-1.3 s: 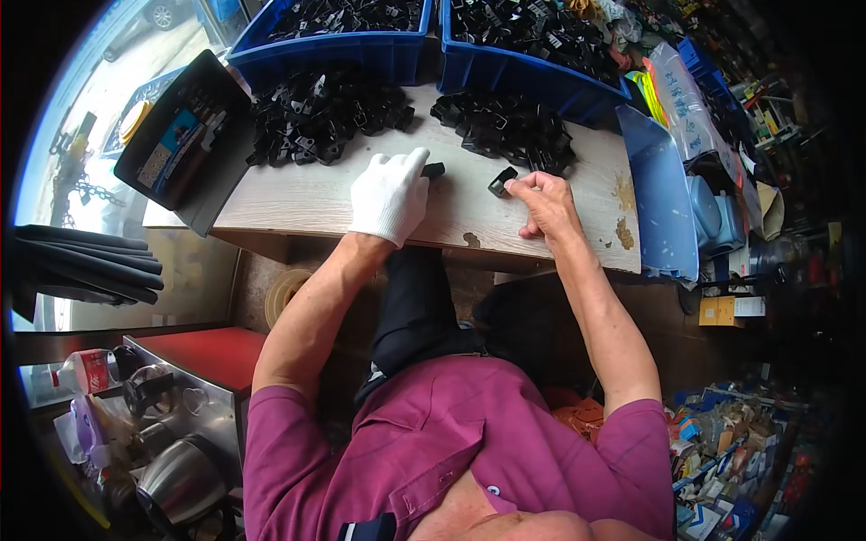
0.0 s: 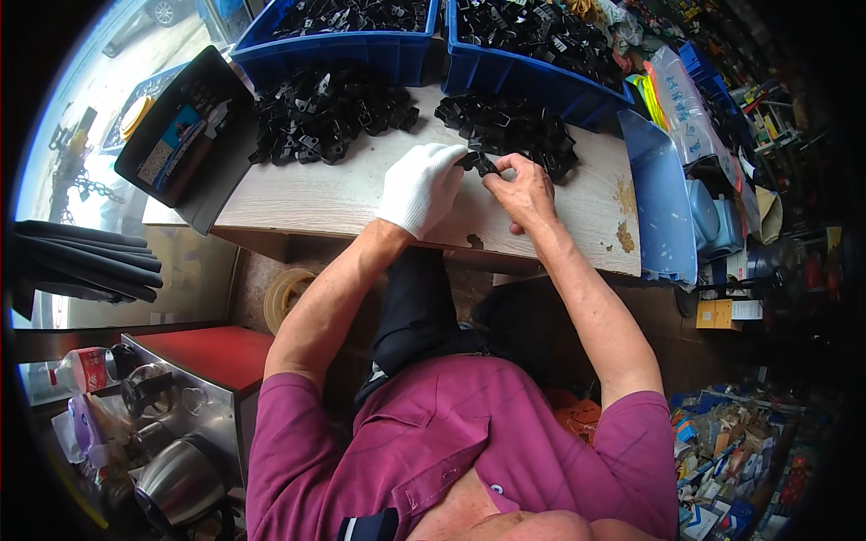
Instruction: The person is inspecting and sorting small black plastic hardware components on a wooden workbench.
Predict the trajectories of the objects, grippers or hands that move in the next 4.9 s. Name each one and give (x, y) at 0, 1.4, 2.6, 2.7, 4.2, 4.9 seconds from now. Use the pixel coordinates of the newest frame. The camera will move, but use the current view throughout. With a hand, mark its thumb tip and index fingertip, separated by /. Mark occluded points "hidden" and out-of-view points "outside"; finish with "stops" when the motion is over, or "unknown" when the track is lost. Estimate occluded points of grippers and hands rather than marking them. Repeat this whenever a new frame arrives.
small black plastic clip: hidden hidden (540, 166) (540, 166) (527, 198) hidden
left hand: (457, 170)/(461, 151) (463, 166)/(469, 152) (440, 154)/(442, 141) (441, 155)/(442, 141) (503, 204)/(519, 191) (383, 130)/(374, 120)
right hand: (489, 178)/(496, 174) (495, 193)/(499, 185) (531, 179)/(535, 182) (529, 180)/(534, 183) (516, 206)/(512, 188) (572, 183)/(575, 183)

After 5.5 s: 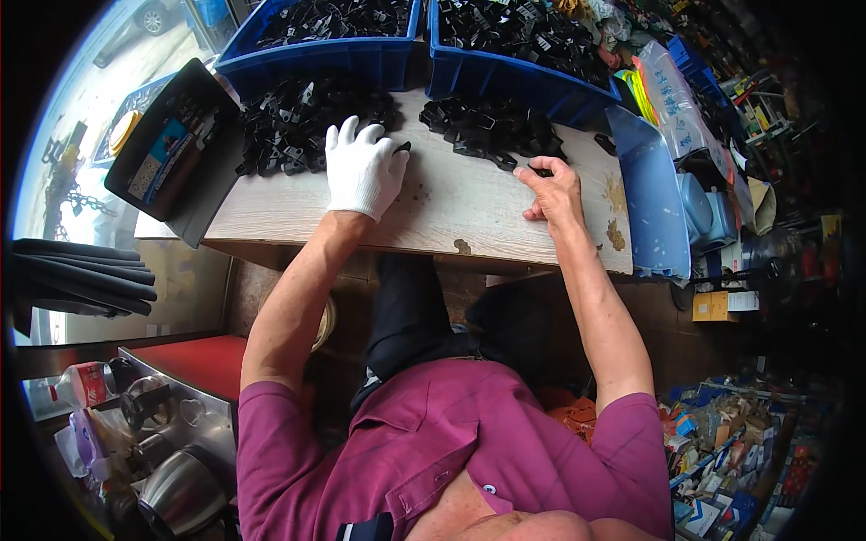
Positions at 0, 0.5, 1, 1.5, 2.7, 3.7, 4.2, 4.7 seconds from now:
small black plastic clip: (403, 147) (433, 164) (488, 192) hidden hidden hidden hidden hidden
small black plastic clip: (505, 162) (512, 162) (499, 189) (495, 191) hidden hidden hidden hidden
small black plastic clip: hidden hidden hidden hidden (412, 144) (452, 175) (506, 193) hidden
small black plastic clip: hidden hidden hidden hidden (542, 177) (516, 193) (517, 195) (531, 200)
left hand: (399, 153)/(391, 146) (423, 172)/(422, 164) (477, 186)/(490, 175) (472, 202)/(485, 183) (399, 147)/(392, 149) (440, 181)/(443, 168) (492, 190)/(505, 178) (508, 197)/(527, 190)
right hand: (517, 168)/(529, 164) (507, 168)/(520, 166) (499, 203)/(504, 195) (494, 201)/(492, 187) (548, 169)/(553, 174) (520, 198)/(534, 190) (512, 202)/(516, 194) (520, 204)/(521, 196)

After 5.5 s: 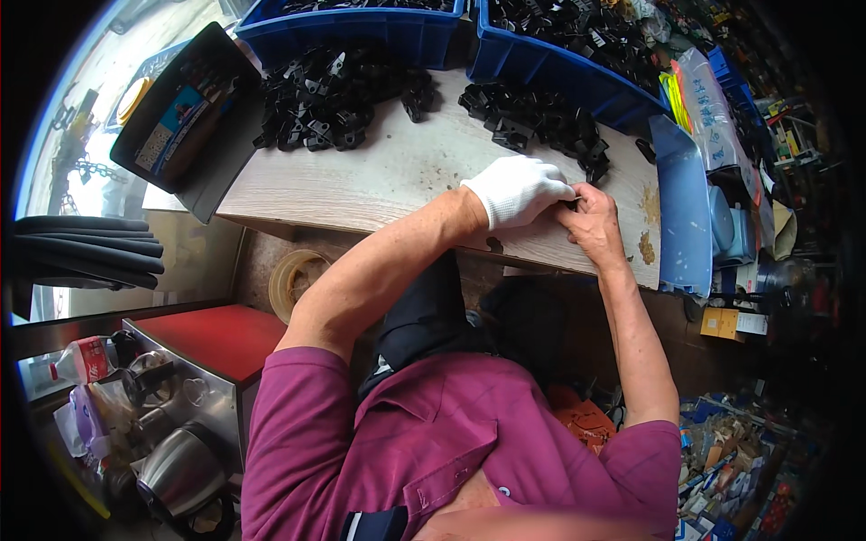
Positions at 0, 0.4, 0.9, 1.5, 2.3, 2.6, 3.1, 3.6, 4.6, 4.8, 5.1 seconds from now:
small black plastic clip: hidden hidden hidden hidden hidden hidden hidden (414, 123) (524, 173) (540, 190) hidden
small black plastic clip: hidden hidden hidden (592, 174) (592, 174) (588, 176) (587, 175) (577, 178) (537, 188) (550, 192) (558, 197)
left hand: (547, 201)/(567, 194) (544, 194)/(564, 190) (538, 203)/(560, 194) (479, 137)/(489, 123) (420, 135)/(423, 121) (420, 137)/(425, 126) (411, 134)/(422, 125) (409, 135)/(409, 120) (509, 178)/(520, 164) (526, 191)/(542, 182) (532, 196)/(550, 189)
right hand: (555, 207)/(557, 197) (553, 212)/(557, 199) (549, 211)/(553, 199) (552, 202)/(561, 196) (612, 168)/(611, 182) (588, 162)/(589, 172) (586, 163)/(588, 172) (577, 180)/(583, 184) (538, 197)/(542, 188) stops

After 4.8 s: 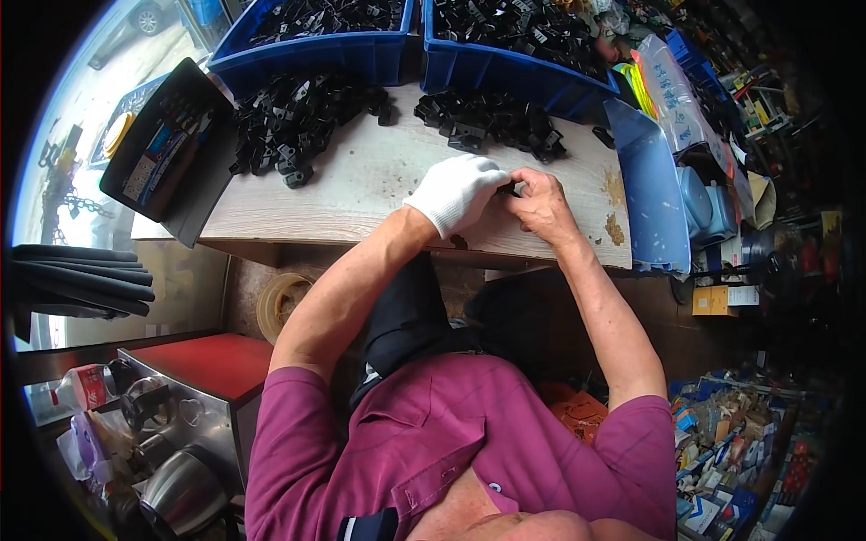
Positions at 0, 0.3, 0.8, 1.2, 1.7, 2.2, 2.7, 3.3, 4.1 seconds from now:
small black plastic clip: hidden hidden hidden hidden hidden (403, 121) (396, 140) (410, 148) (399, 138)
small black plastic clip: hidden hidden hidden hidden hidden hidden (553, 138) (554, 138) (519, 184)
left hand: (489, 190)/(504, 180) (495, 195)/(512, 186) (494, 191)/(511, 183) (493, 201)/(511, 188) (438, 137)/(437, 117) (411, 123)/(394, 123) (393, 144)/(392, 131) (396, 153)/(401, 146) (392, 142)/(385, 145)
right hand: (501, 197)/(503, 188) (504, 199)/(506, 187) (510, 206)/(512, 193) (508, 206)/(508, 194) (523, 192)/(529, 188) (599, 155)/(602, 164) (548, 135)/(557, 143) (551, 136)/(555, 142) (519, 174)/(522, 181)

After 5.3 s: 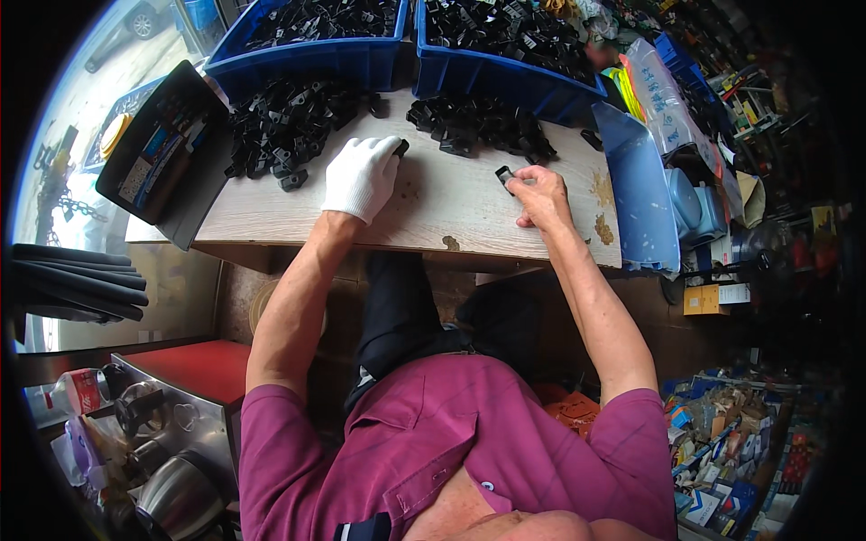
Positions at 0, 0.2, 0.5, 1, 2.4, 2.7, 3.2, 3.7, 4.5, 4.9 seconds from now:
small black plastic clip: (402, 147) (426, 164) (472, 174) hidden hidden hidden hidden hidden hidden hidden
small black plastic clip: (505, 177) (495, 185) (491, 182) (509, 191) (500, 191) (497, 189) (504, 177) (601, 168) hidden hidden
small black plastic clip: (294, 179) (294, 179) (294, 179) (294, 179) (294, 179) (294, 179) (318, 178) (343, 179) (424, 176) (431, 179)
left hand: (392, 158)/(397, 143) (415, 172)/(423, 156) (461, 182)/(468, 163) (483, 191)/(500, 181) (477, 203)/(492, 186) (471, 204)/(485, 186) (310, 175)/(299, 161) (339, 186)/(333, 183) (413, 187)/(412, 175) (421, 189)/(423, 177)
right hand: (507, 181)/(512, 180) (503, 183)/(504, 183) (495, 187)/(507, 183) (493, 195)/(496, 188) (493, 201)/(489, 185) (489, 199)/(487, 186) (499, 187)/(508, 183) (597, 161)/(601, 165) (522, 153)/(536, 163) (526, 153)/(539, 163)

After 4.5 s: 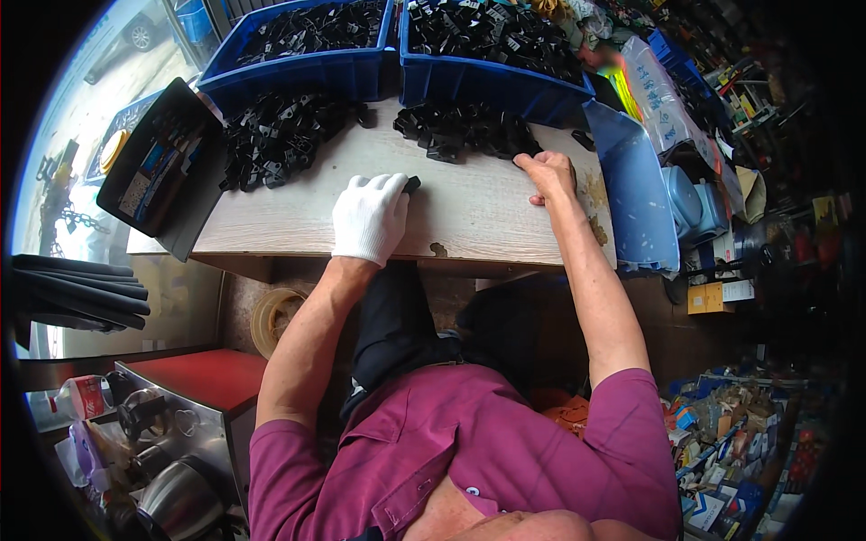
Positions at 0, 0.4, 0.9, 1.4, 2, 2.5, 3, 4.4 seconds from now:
small black plastic clip: (411, 184) (419, 186) (416, 187) (413, 186) (467, 205) hidden hidden hidden
small black plastic clip: (522, 157) (523, 155) (523, 164) (536, 159) (479, 202) (485, 208) (481, 205) hidden
left hand: (402, 196)/(401, 184) (410, 197)/(412, 185) (408, 196)/(410, 183) (406, 195)/(409, 179) (455, 207)/(473, 193) (458, 219)/(480, 200) (455, 223)/(476, 197) (403, 193)/(403, 187)
right hand: (513, 158)/(528, 167) (517, 157)/(530, 166) (522, 158)/(531, 165) (527, 168)/(536, 172) (469, 215)/(472, 207) (476, 218)/(475, 206) (471, 215)/(474, 203) (538, 150)/(553, 152)

